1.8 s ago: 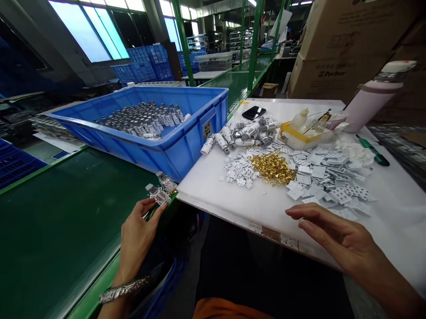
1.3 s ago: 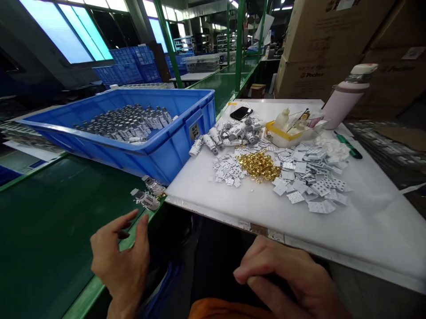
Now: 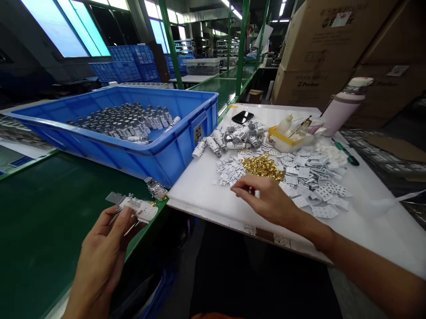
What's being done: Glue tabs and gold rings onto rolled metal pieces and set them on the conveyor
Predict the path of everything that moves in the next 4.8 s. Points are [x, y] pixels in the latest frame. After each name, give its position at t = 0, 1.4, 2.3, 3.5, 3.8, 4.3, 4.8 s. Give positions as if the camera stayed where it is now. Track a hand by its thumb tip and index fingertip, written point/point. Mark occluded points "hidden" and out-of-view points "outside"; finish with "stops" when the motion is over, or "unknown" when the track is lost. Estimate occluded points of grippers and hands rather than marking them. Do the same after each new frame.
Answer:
white and grey rolled piece with gold ring: [135, 207] [222, 213] [228, 212] [250, 206] [249, 200] [249, 197] [243, 203]
left hand: [133, 206]/[133, 207] [220, 205]/[225, 203] [229, 206]/[229, 198] [247, 224]/[232, 211] [245, 222]/[239, 216] [245, 218]/[238, 218] [246, 216]/[240, 224]
right hand: [234, 190]/[233, 196] [240, 217]/[234, 222] [241, 222]/[237, 207] [252, 222]/[247, 208] [255, 212]/[254, 208] [253, 210]/[252, 209] [259, 202]/[255, 211]

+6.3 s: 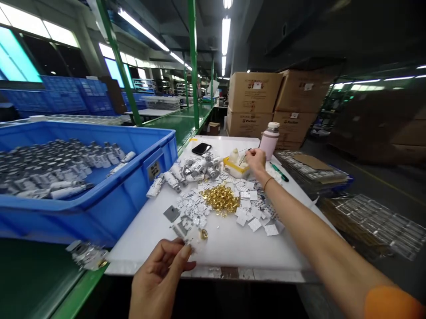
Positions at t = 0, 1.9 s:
white and grey rolled piece with gold ring: [184, 228] [47, 304]
thin dark applicator stick: [243, 159] [247, 152]
left hand: [192, 244]/[186, 258] outside
right hand: [246, 148]/[247, 153] [250, 142]/[252, 144]

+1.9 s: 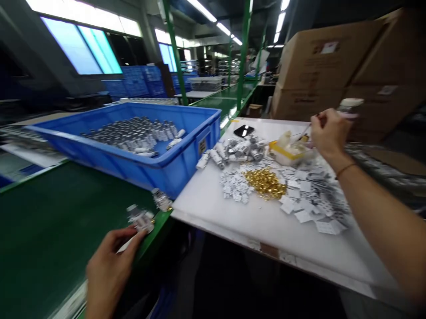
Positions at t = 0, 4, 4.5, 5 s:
white and grey rolled piece with gold ring: [141, 219] [153, 212] stops
thin dark applicator stick: [304, 132] [298, 140] stops
left hand: [141, 234]/[131, 237] [209, 164]/[202, 156] [210, 164]/[203, 156] [210, 171]/[204, 165]

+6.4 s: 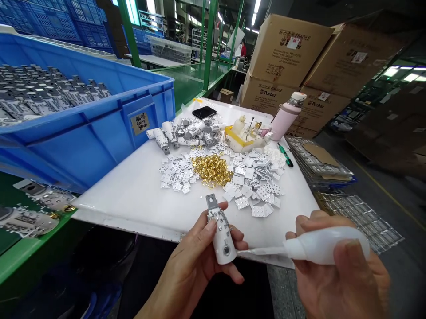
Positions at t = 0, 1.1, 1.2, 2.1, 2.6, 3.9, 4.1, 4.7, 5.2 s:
white and grey rolled piece: [220, 231] [225, 235] [226, 235] [223, 232] [224, 233] [177, 232] [183, 231] [186, 228] [201, 230]
white squeeze glue bottle: [323, 245] [313, 255] [314, 256] [334, 269] [316, 267] [299, 196] stops
small gold ring: hidden hidden hidden hidden hidden hidden hidden [209, 190] [225, 212]
left hand: [215, 218]/[227, 204] [230, 222]/[233, 214] [230, 223]/[233, 214] [229, 221]/[229, 212] [228, 221]/[230, 213] [174, 221]/[175, 203] [177, 222]/[176, 203] [182, 221]/[182, 202] [197, 226]/[196, 203]
right hand: [342, 236]/[309, 231] [311, 244]/[296, 239] [311, 246]/[297, 242] [328, 256]/[308, 247] [312, 252]/[299, 247] [304, 196]/[307, 192] [234, 191]/[230, 194] [213, 191]/[210, 196] [228, 218]/[225, 210]

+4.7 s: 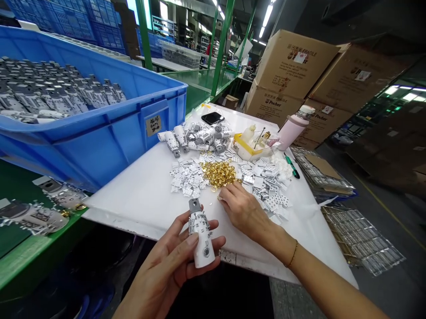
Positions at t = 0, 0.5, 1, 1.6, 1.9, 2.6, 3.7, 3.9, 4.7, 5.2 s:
white and grey rolled piece: [200, 235] [217, 238] [224, 242] [227, 243] [228, 245] [224, 240] [221, 234] [222, 234] [220, 232] [221, 224]
small gold ring: [220, 197] [242, 221] [249, 229] [251, 234] [250, 236] [259, 229] [240, 249] [241, 249] [238, 244] [225, 245]
left hand: [199, 229]/[195, 207] [216, 234]/[209, 210] [226, 237]/[223, 214] [231, 237]/[228, 216] [231, 240]/[232, 217] [227, 235]/[223, 215] [227, 241]/[214, 216] [230, 241]/[216, 219] [228, 235]/[212, 217] [217, 224]/[206, 201]
right hand: [225, 198]/[221, 203] [245, 228]/[242, 220] [250, 236]/[247, 228] [256, 240]/[249, 232] [255, 243]/[252, 231] [264, 227]/[257, 223] [248, 259]/[242, 249] [247, 259]/[240, 248] [241, 252]/[237, 243] [274, 138]/[272, 139]

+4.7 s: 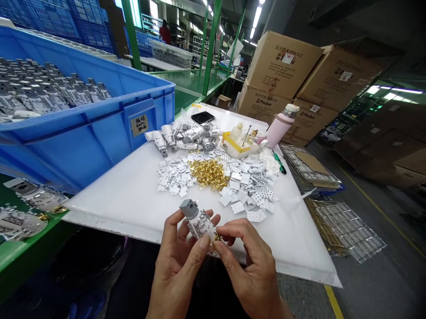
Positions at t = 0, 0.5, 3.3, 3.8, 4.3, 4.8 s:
white and grey rolled piece: [200, 227] [203, 220] hidden [213, 218] [220, 221] [221, 224]
white squeeze glue bottle: [295, 201] [295, 201] [295, 201] [305, 217] [304, 227] [292, 229]
small gold ring: [218, 237] [206, 239] hidden [210, 238] [213, 242] [216, 245]
left hand: [208, 229]/[195, 213] [196, 219]/[190, 199] unknown
right hand: [221, 244]/[216, 236] [256, 136]/[256, 136] [307, 203]/[316, 196] [308, 215]/[290, 210] [306, 221]/[295, 217] [289, 221]/[283, 220]

